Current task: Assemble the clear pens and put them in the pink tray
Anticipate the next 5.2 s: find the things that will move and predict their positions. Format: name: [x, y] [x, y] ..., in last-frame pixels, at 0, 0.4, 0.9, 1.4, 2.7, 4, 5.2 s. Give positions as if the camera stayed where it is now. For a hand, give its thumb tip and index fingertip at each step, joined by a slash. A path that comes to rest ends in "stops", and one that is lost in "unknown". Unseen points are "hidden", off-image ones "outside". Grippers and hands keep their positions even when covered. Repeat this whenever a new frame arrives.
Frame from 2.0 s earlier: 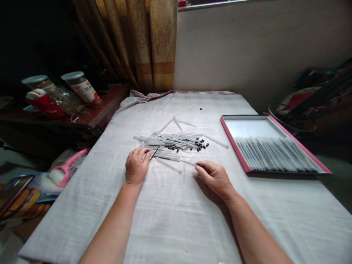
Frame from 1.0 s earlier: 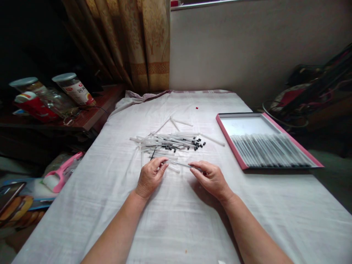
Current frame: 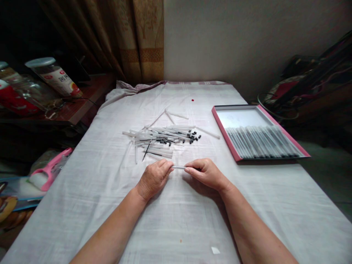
clear pen: [179, 168] [180, 162] [257, 131] [255, 136] hidden hidden hidden
thin black ink refill: hidden hidden hidden hidden hidden [187, 144] [177, 143]
left hand: [172, 169]/[173, 167] [171, 164]/[174, 157] [168, 161]/[172, 155] [168, 162]/[172, 159] [169, 163]/[169, 156] [159, 157]/[161, 152] [159, 158]/[162, 153]
right hand: [185, 169]/[183, 173] [190, 164]/[184, 166] [261, 136]/[263, 135] [256, 138]/[253, 138] [177, 160]/[173, 157] [212, 134]/[212, 136] [186, 144]/[181, 140]

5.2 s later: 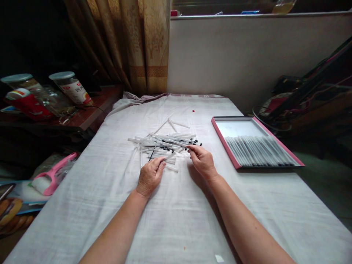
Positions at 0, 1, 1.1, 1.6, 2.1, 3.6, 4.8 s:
clear pen: [168, 157] [176, 163] [176, 163] [177, 164] stops
left hand: [164, 163]/[166, 159] [169, 168]/[172, 163] [170, 168]/[173, 163] [170, 169]/[173, 164] stops
right hand: [189, 151]/[184, 147] [187, 164]/[183, 161] [187, 164]/[183, 161] [186, 164]/[183, 162] [186, 164]/[185, 171] [187, 166]/[186, 166] [187, 167]/[186, 168]

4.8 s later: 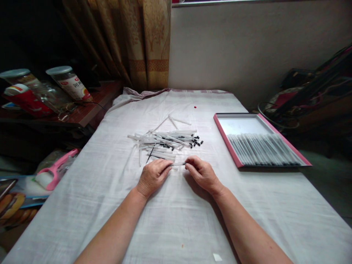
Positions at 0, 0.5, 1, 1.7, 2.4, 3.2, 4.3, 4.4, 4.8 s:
clear pen: [177, 164] [177, 163] [176, 167] [183, 157] [183, 157] [184, 154] [178, 169] stops
right hand: [187, 165]/[185, 166] [189, 163]/[187, 162] [183, 168]/[181, 166] [192, 159]/[190, 159] [192, 159]/[189, 159] [195, 157]/[191, 156] [189, 169]/[185, 171] [189, 170]/[184, 171] [187, 171]/[182, 172]

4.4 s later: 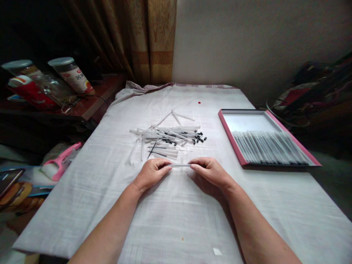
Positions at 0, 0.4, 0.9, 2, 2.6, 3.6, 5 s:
left hand: [170, 168]/[174, 166] [171, 168]/[174, 167] [170, 163]/[172, 156] [169, 162]/[172, 159] [169, 160]/[172, 158] [171, 161]/[174, 157] [170, 159]/[172, 154]
right hand: [191, 166]/[186, 167] [189, 167]/[184, 168] [194, 163]/[191, 166] [217, 141]/[212, 139] [197, 134]/[196, 133] [202, 135]/[200, 135] [216, 127]/[215, 130]

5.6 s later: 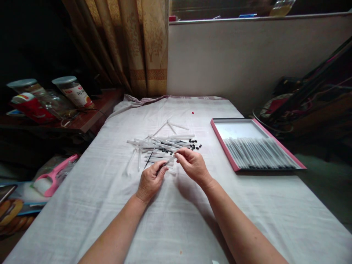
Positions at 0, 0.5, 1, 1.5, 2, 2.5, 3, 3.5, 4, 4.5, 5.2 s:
clear pen: [168, 163] [168, 162] [170, 164] [177, 169] [179, 169] [181, 173] [179, 171] [181, 173] [180, 172] [180, 172] [179, 166]
small black pen end cap: hidden [197, 147] [197, 149] [190, 167] [188, 168] [189, 173] [188, 171] [188, 174] [188, 172] [188, 172] [194, 166]
left hand: [166, 168]/[167, 162] [165, 168]/[167, 163] [167, 169]/[169, 164] [171, 174]/[175, 168] [172, 174]/[176, 169] [173, 176]/[177, 171] [172, 175]/[176, 171] [173, 176]/[177, 172] [173, 176]/[177, 171] [172, 176]/[177, 171] [164, 167]/[165, 172]
right hand: [176, 155]/[174, 155] [196, 146]/[193, 141] [198, 149]/[197, 148] [190, 166]/[189, 164] [190, 171]/[187, 167] [190, 171]/[188, 178] [189, 173]/[187, 174] [190, 173]/[189, 177] [190, 173]/[189, 175] [190, 174]/[188, 173] [196, 169]/[195, 167]

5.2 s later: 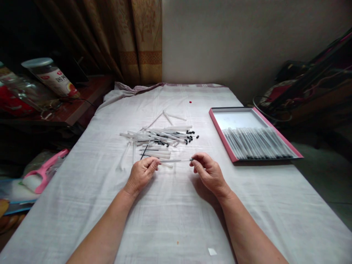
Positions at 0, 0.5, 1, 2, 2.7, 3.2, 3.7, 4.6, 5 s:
clear pen: [175, 160] [176, 162] [180, 161] [180, 163] [180, 162] [182, 160] [176, 167] [177, 168] [243, 131]
thin black ink refill: [144, 152] [144, 152] [144, 152] hidden hidden [164, 168] [166, 175] [166, 171] [166, 169]
left hand: [159, 161]/[161, 166] [162, 164]/[162, 162] [144, 153]/[145, 152] [145, 145]/[146, 144] [159, 145]/[158, 141] [160, 159]/[160, 156] [165, 169]/[166, 165] [169, 168]/[170, 164] [164, 169]/[167, 166]
right hand: [193, 162]/[192, 160] [193, 160]/[191, 164] [187, 167]/[181, 163] [186, 168]/[181, 164] [185, 168]/[181, 164] [189, 165]/[184, 160] [186, 171]/[179, 168] [183, 171]/[178, 172] [246, 138]/[246, 139]

